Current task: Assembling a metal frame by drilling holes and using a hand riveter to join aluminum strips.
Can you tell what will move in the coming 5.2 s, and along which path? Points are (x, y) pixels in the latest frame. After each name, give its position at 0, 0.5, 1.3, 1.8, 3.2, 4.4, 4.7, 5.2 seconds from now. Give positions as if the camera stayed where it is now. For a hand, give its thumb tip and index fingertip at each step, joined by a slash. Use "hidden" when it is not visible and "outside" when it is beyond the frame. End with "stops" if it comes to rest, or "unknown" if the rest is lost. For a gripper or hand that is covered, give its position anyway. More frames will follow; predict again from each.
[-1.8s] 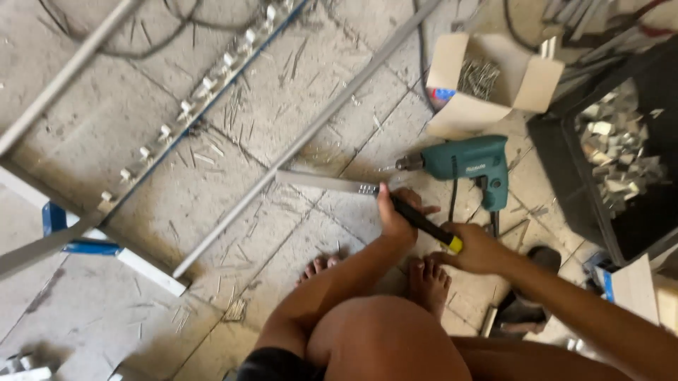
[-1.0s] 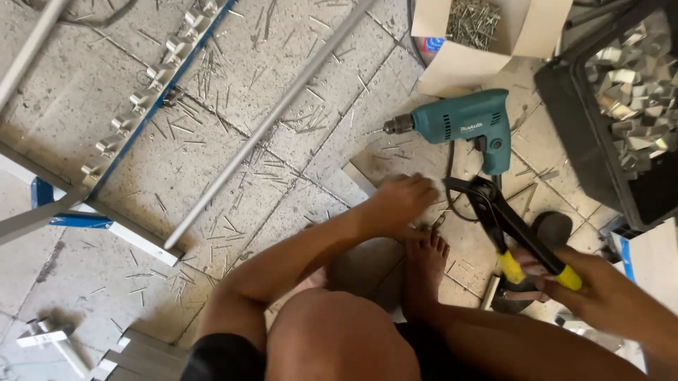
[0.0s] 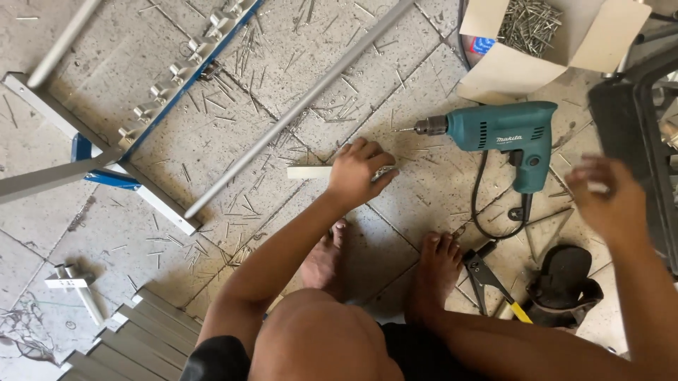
black hand riveter with yellow grips: (490, 283) (490, 283) (490, 283) (499, 253) (416, 200) (426, 201) (420, 196) (460, 217)
short aluminum strip with rivets: (341, 173) (341, 166) (345, 164) (341, 165) (345, 165) (352, 168) (349, 161) (341, 166)
left hand: (394, 171)/(389, 162) (377, 156)/(382, 149) (383, 158)/(387, 156) (369, 175)/(367, 162) (379, 178)/(376, 162) (378, 179)/(376, 163) (377, 178)/(375, 162) (373, 176)/(368, 160)
right hand: (564, 186)/(576, 169) (522, 145)/(522, 135) (526, 243)/(542, 233) (490, 273)/(500, 248) (419, 218)/(427, 193) (430, 221)/(441, 193) (427, 221)/(435, 194) (464, 237)/(474, 215)

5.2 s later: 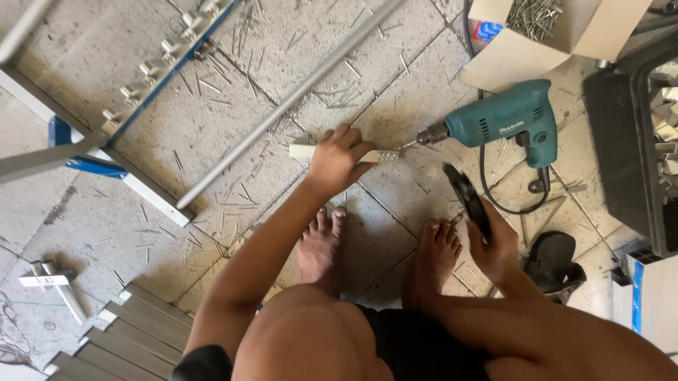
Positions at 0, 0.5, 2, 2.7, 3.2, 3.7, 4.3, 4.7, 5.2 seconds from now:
teal electric drill: (499, 115) (499, 115) (472, 202) (471, 207) (467, 207) (437, 219) (434, 219) (433, 220) (426, 210)
short aluminum strip with rivets: (344, 153) (335, 156) (327, 162) (324, 163) (324, 164) (329, 163) stops
left hand: (377, 163)/(373, 146) (363, 157)/(377, 149) (370, 151)/(369, 145) (369, 152)/(368, 147) (368, 152)/(368, 148) (365, 163)/(366, 146) (368, 156)/(368, 143) stops
right hand: (467, 224)/(477, 202) (516, 241)/(525, 230) (520, 242)/(513, 187) (525, 252)/(512, 196) (524, 251)/(507, 197) (498, 259)/(432, 208) (468, 293)/(430, 222) (464, 289)/(426, 224) (456, 270)/(414, 208)

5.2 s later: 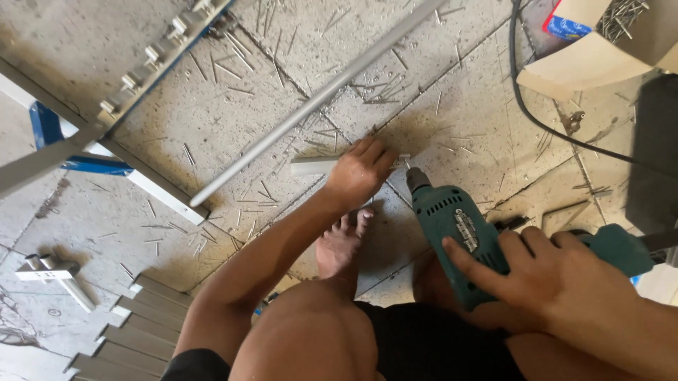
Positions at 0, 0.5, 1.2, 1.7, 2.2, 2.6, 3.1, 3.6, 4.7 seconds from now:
right hand: (485, 301)/(448, 235) (526, 309)/(477, 236) (525, 304)/(488, 240) (524, 309)/(488, 241) (526, 306)/(488, 242) (529, 305)/(488, 243) (530, 310)/(475, 240) (532, 307)/(488, 240) (530, 310)/(488, 241)

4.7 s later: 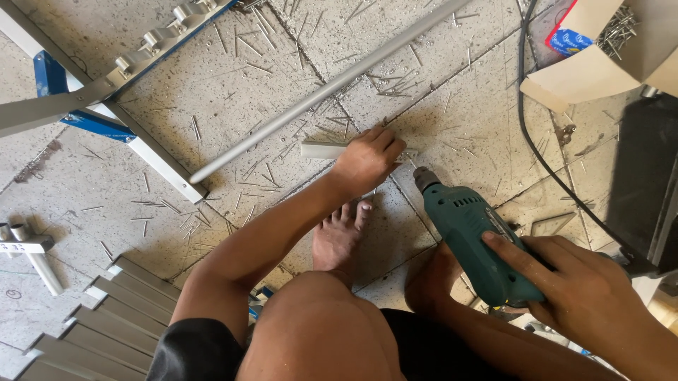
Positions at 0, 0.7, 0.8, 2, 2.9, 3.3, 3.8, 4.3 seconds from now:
teal electric drill: (472, 235) (470, 240) (470, 239) (469, 237) (466, 231) (455, 221) (469, 226) (492, 239)
left hand: (397, 159)/(399, 145) (406, 170)/(398, 146) (406, 166)/(397, 146) (405, 166)/(397, 149) (395, 152)/(397, 141) (395, 149)/(395, 142) (392, 156)/(393, 140) (390, 157)/(393, 147)
right hand: (527, 303)/(492, 232) (524, 301)/(490, 238) (526, 301)/(490, 238) (531, 301)/(490, 234) (521, 279)/(464, 227) (492, 284)/(452, 222) (523, 289)/(478, 221) (553, 303)/(517, 229)

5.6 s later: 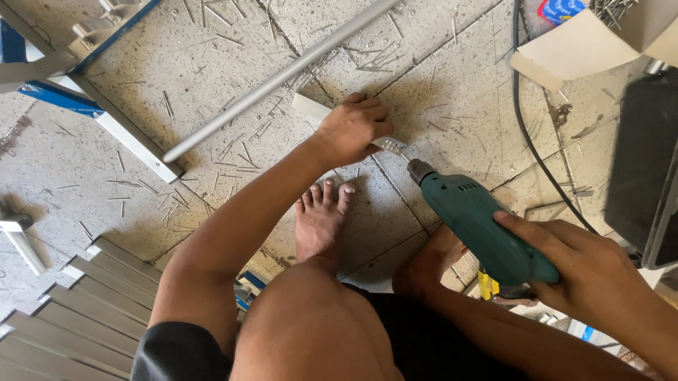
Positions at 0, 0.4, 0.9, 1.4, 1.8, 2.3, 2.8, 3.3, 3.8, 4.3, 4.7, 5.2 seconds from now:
teal electric drill: (481, 224) (483, 208) (462, 212) (459, 209) (474, 199) (491, 208) (486, 207) (485, 205) (485, 209) (485, 208) (478, 208) (466, 212)
left hand: (379, 148)/(383, 134) (382, 146)/(383, 133) (383, 146)/(390, 122) (385, 128)/(399, 113) (389, 124)/(397, 109) (387, 128)/(391, 115) (382, 128)/(388, 117) (383, 130)/(389, 116) (383, 137)/(388, 119) (382, 134)/(388, 118) (381, 137)/(390, 117) (387, 139)/(397, 115)
right hand: (537, 282)/(505, 212) (544, 261)/(494, 181) (534, 270)/(464, 187) (524, 257)/(460, 189) (540, 255)/(484, 172) (552, 270)/(509, 185) (550, 269)/(505, 185) (548, 266)/(502, 184) (549, 269)/(502, 187) (549, 270)/(501, 187) (544, 264)/(490, 184) (526, 271)/(472, 193)

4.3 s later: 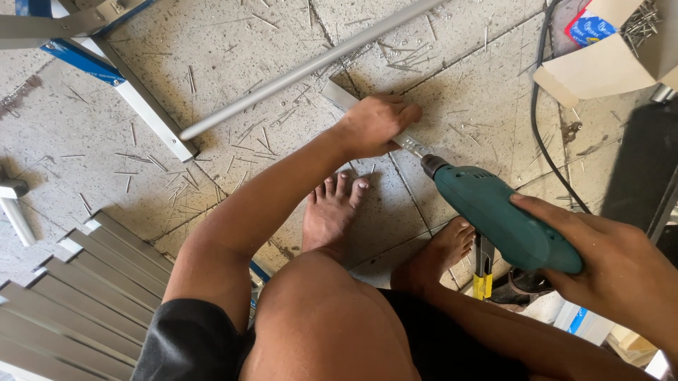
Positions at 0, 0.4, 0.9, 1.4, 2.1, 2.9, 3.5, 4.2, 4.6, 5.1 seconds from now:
teal electric drill: (500, 216) (493, 215) (482, 219) (481, 211) (522, 224) (503, 219) (504, 220) (517, 186) (505, 196) (504, 189)
short aluminum strip with rivets: (373, 122) (372, 121) (374, 123) (374, 123) (384, 130) (383, 127) (382, 128) (383, 129) (385, 125) (388, 123)
left hand: (398, 136)/(408, 121) (397, 138)/(410, 120) (405, 141)/(418, 118) (408, 136)/(419, 118) (409, 152)/(416, 125) (396, 139)/(398, 121) (396, 138)/(397, 121) (403, 136)/(395, 122) stops
right hand: (558, 281)/(520, 196) (554, 275)/(509, 192) (537, 280)/(490, 200) (539, 271)/(494, 191) (573, 291)/(549, 207) (561, 282)/(530, 205) (563, 283)/(530, 205) (570, 230)/(529, 155) (576, 252)/(519, 170) (571, 249)/(517, 166)

